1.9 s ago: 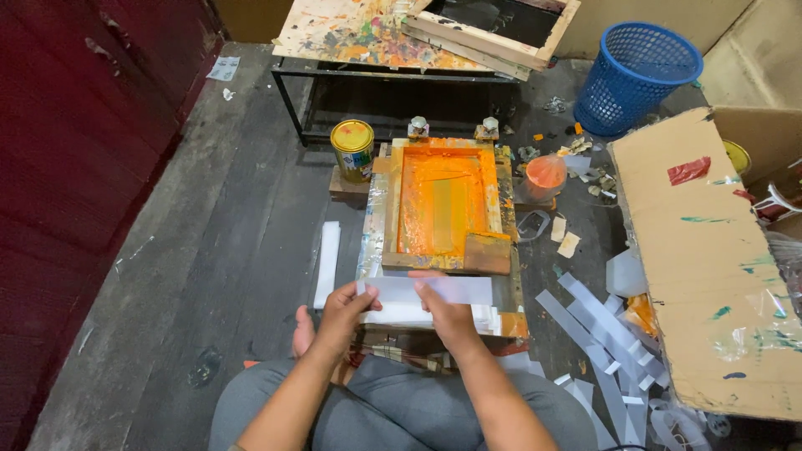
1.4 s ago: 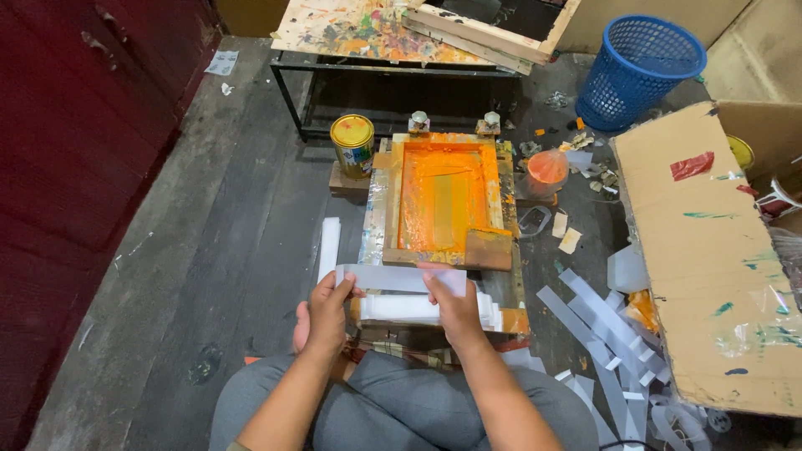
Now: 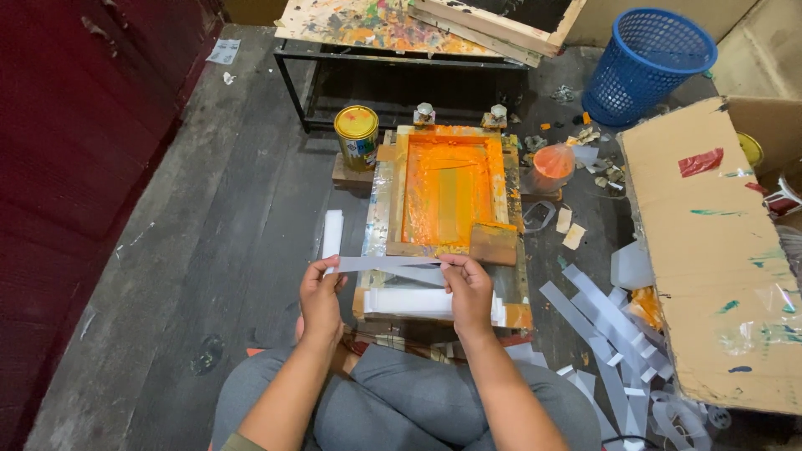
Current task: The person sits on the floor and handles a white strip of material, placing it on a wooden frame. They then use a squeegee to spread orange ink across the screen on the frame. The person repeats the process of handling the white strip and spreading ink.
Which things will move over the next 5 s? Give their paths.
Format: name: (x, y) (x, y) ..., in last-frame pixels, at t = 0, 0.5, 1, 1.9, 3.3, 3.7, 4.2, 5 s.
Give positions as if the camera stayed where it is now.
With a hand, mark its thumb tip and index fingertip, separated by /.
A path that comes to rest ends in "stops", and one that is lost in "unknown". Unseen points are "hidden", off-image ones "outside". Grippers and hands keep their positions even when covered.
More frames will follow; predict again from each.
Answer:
translucent white strip: (390, 263) (397, 268) (400, 263) (404, 267) (407, 268) (409, 267) (408, 265) (392, 278)
left hand: (335, 268)/(338, 263) (343, 272)/(347, 262) (347, 270)/(345, 252) (350, 269)/(347, 257) (353, 267)/(349, 261) (354, 267)/(347, 261) (349, 265)/(346, 249) (386, 280)/(382, 262)
right hand: (443, 267)/(440, 257) (454, 263)/(448, 257) (443, 265)/(448, 259) (440, 267)/(454, 245) (438, 264)/(434, 249) (436, 264)/(432, 250) (437, 265)/(432, 251) (416, 276)/(412, 285)

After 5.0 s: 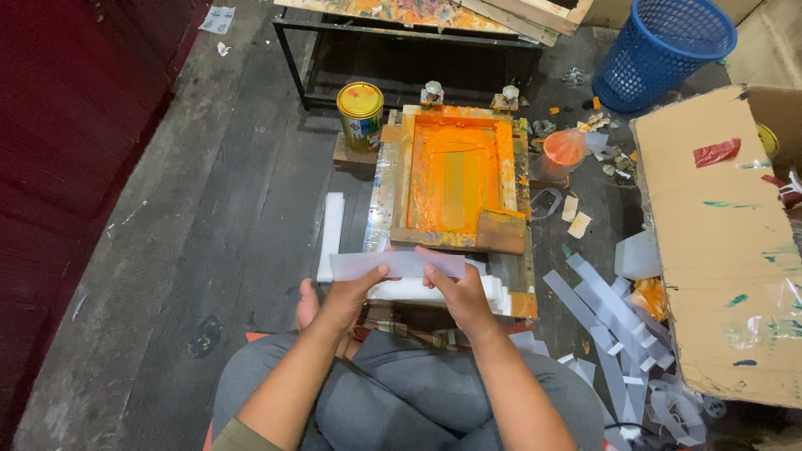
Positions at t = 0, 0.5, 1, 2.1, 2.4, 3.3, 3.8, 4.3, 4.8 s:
translucent white strip: (397, 264) (396, 267) (414, 259) (426, 252) (427, 252) (427, 252) (428, 251) (437, 251) (444, 259)
left hand: (391, 266)/(386, 248) (395, 267)/(382, 262) (383, 259)/(384, 256) (371, 253)/(374, 247) (372, 252)/(375, 246) (372, 253)/(376, 246) (373, 254)/(377, 247) (386, 265)/(389, 255) (399, 277)/(402, 261)
right hand: (423, 264)/(418, 273) (422, 265)/(425, 282) (449, 254)/(450, 256) (456, 251)/(462, 241) (457, 251)/(464, 242) (461, 250)/(466, 245) (464, 251)/(468, 246) (475, 242)/(477, 237) (484, 240)/(484, 235)

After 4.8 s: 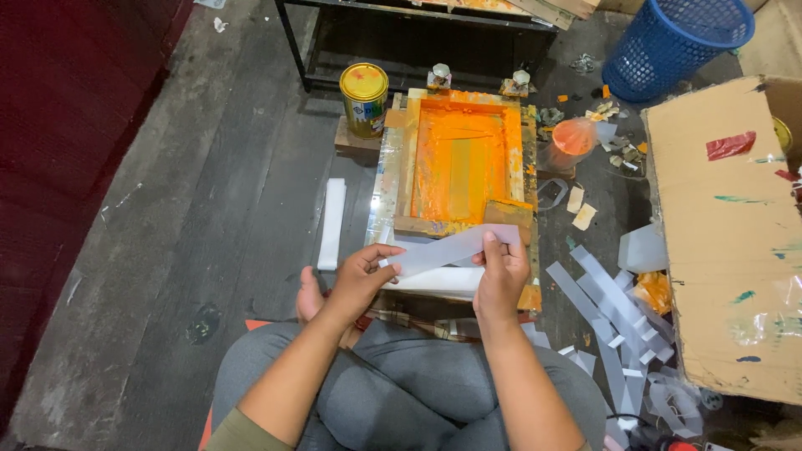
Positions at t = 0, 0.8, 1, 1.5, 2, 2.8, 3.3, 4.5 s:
translucent white strip: (447, 251) (455, 257) (457, 261) (459, 269) (450, 281) (434, 253) (379, 199) (332, 215)
left hand: (401, 268)/(404, 252) (410, 287)/(418, 265) (411, 293)/(419, 270) (421, 314)/(427, 297) (421, 336)/(428, 326) (374, 277)/(380, 268) (339, 226)/(342, 222) (330, 247)/(332, 246)
right hand: (489, 232)/(489, 227) (493, 231)/(494, 226) (491, 228)/(494, 223) (489, 231)/(492, 225) (477, 234)/(474, 232) (485, 234)/(485, 234) (424, 161)/(428, 155) (350, 183)/(346, 178)

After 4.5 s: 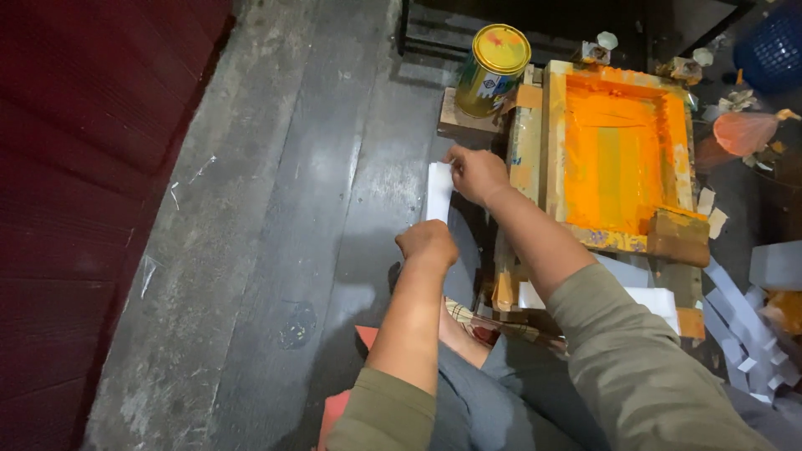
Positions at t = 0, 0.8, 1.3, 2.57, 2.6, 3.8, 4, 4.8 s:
translucent white strip: (437, 208) (439, 210) (447, 217) (494, 237) stops
left hand: (439, 247)/(436, 244) (441, 249)/(435, 250) (457, 236)/(427, 224) (559, 308)/(553, 276) (558, 307)/(553, 276) (560, 315)/(555, 283) (567, 314)/(559, 284) (577, 313)/(571, 282)
right hand: (457, 171)/(450, 164) (445, 186)/(441, 143) (559, 274)/(562, 224) (610, 311)/(600, 282) (609, 311)/(599, 283) (625, 317)/(618, 292) (621, 319)/(615, 291) (626, 314)/(624, 284)

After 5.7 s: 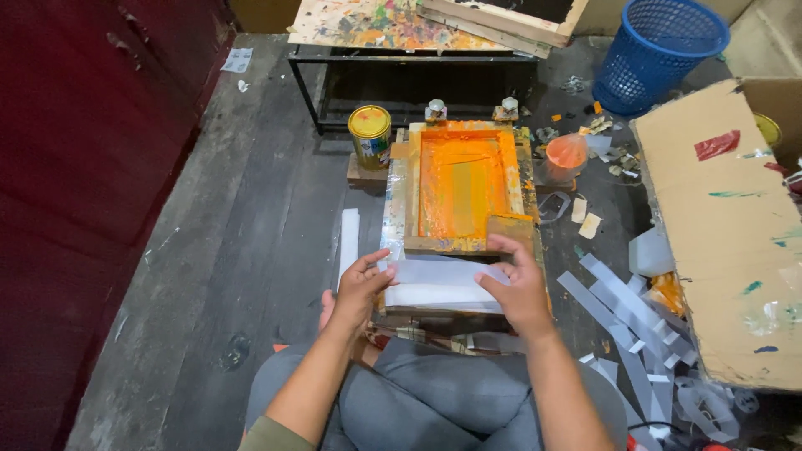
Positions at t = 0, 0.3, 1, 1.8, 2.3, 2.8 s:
translucent white strip: (445, 273) (452, 271) (460, 297) (441, 284) (419, 277) (402, 272)
left hand: (394, 273)/(388, 252) (394, 272)/(391, 256) (412, 296)/(412, 275) (388, 271)/(382, 259) (368, 265)/(361, 255) (355, 260)/(345, 253)
right hand: (476, 275)/(491, 234) (445, 281)/(455, 254) (419, 288)/(412, 278) (433, 281)/(426, 267) stops

